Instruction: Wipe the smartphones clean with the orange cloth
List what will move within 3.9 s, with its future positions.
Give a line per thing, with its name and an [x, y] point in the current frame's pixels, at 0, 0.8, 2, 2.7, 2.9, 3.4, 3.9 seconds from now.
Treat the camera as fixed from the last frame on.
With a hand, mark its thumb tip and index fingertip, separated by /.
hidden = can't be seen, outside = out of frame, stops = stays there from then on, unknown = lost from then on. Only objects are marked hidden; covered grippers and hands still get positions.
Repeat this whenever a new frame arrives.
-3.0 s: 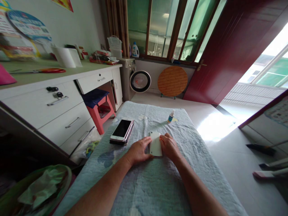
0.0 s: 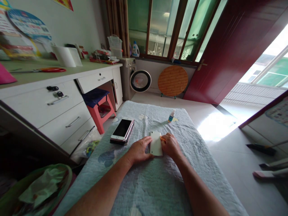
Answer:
orange cloth: [162, 139] [160, 139] [155, 143] [156, 142] [156, 143] [156, 142] [156, 145]
right hand: [163, 141]/[161, 143] [161, 139]/[159, 143] [157, 144]/[153, 146] [158, 144]/[155, 145] [158, 144]/[154, 145] [158, 143]/[155, 145] [157, 146]/[153, 148]

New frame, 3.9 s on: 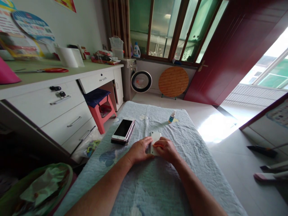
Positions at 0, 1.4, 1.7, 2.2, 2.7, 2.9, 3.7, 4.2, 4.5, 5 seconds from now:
orange cloth: [156, 145] [160, 135] [161, 137] [163, 153] [156, 153] [160, 145] [159, 133] [152, 134] [154, 132] [155, 132]
right hand: [157, 147]/[154, 149] [162, 136]/[159, 138] [163, 138]/[160, 140] [166, 154]/[165, 157] [160, 152]/[157, 157] [160, 146]/[156, 147] [160, 133]/[158, 135] [152, 131]/[151, 133] [155, 130]/[154, 132] [156, 131]/[155, 133]

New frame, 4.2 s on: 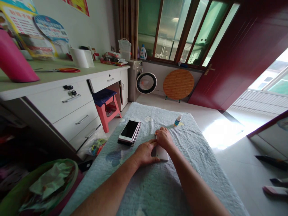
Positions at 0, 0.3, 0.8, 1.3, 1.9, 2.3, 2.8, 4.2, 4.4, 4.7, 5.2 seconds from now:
orange cloth: [157, 136] [159, 134] [160, 135] hidden hidden hidden [158, 151] hidden [162, 158] [169, 158] [176, 155]
left hand: [161, 162]/[162, 143] [160, 162]/[161, 144] [160, 162]/[161, 144] [159, 161]/[157, 135] [159, 160]/[158, 136] [159, 162]/[158, 136] [160, 161]/[159, 139] [154, 153]/[162, 146] [154, 155]/[161, 146] [154, 155]/[161, 145] [155, 147]/[157, 140]
right hand: [157, 134]/[156, 136] [160, 133]/[159, 135] [162, 134]/[160, 135] [157, 139]/[154, 140] [158, 154]/[154, 156] [160, 135]/[157, 137] [159, 154]/[157, 157] [155, 158]/[155, 159] [160, 159]/[159, 160] [168, 160]/[166, 161] [172, 156]/[173, 158]

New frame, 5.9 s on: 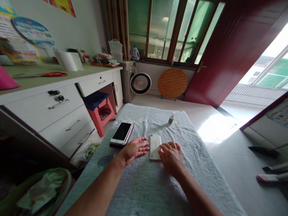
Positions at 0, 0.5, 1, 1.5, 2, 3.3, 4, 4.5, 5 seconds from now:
white smartphone: [155, 147] [156, 146] [162, 141] [177, 137] [184, 140] stops
left hand: [148, 143]/[148, 140] [149, 143]/[148, 138] [155, 150]/[158, 142] [155, 150]/[156, 145] [155, 150]/[155, 145] [155, 150]/[156, 145] [156, 150]/[156, 145] [138, 133]/[136, 126] [133, 136]/[126, 126]
right hand: [160, 151]/[159, 153] [156, 152]/[158, 153] [164, 148]/[163, 147] [183, 140]/[181, 133] [189, 142]/[190, 137] [181, 141]/[186, 135] [180, 141]/[187, 135] stops

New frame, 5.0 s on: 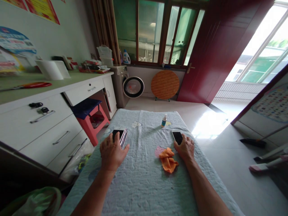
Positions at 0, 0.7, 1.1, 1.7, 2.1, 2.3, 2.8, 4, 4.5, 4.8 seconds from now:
orange cloth: [168, 161] [168, 161] [168, 161] [168, 161] [168, 161] [168, 161] [168, 161] [166, 162] [158, 150] [150, 152]
white smartphone: [116, 138] [116, 139] [118, 139] [120, 138] [121, 138] [122, 138] [129, 138] [149, 147] stops
left hand: [125, 143]/[117, 133] [121, 141]/[112, 134] [121, 143]/[111, 133] [121, 142]/[115, 135] [123, 139]/[117, 134] [117, 139]/[116, 134] [124, 138]/[124, 132] [147, 159]/[146, 147] [149, 160]/[147, 146] [150, 159]/[148, 147]
right hand: [176, 141]/[182, 134] [173, 141]/[175, 133] [168, 143]/[167, 136] [166, 144]/[165, 138] [136, 150]/[134, 146] [128, 139]/[129, 139] [129, 135]/[132, 138] [167, 156]/[164, 149] [162, 147]/[161, 143] [150, 157]/[149, 152]

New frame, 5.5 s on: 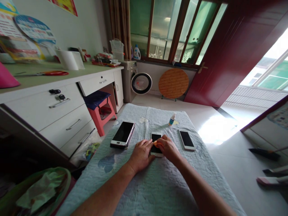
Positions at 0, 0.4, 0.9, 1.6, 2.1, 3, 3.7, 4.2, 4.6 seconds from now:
orange cloth: [156, 144] [158, 133] [156, 142] [154, 132] [161, 135] [161, 137] [160, 136] [155, 150] [156, 143]
left hand: [155, 156]/[155, 143] [154, 156]/[154, 143] [158, 162]/[157, 146] [159, 161]/[158, 147] [158, 160]/[158, 149] [158, 160]/[157, 148] [158, 160]/[157, 147] [158, 160]/[153, 140] [157, 160]/[154, 143]
right hand: [158, 143]/[157, 147] [159, 134]/[157, 135] [158, 143]/[156, 145] [155, 133]/[154, 133] [163, 135]/[161, 137] [162, 136]/[161, 139] [162, 136]/[159, 137] [157, 151]/[153, 155] [159, 143]/[155, 145]

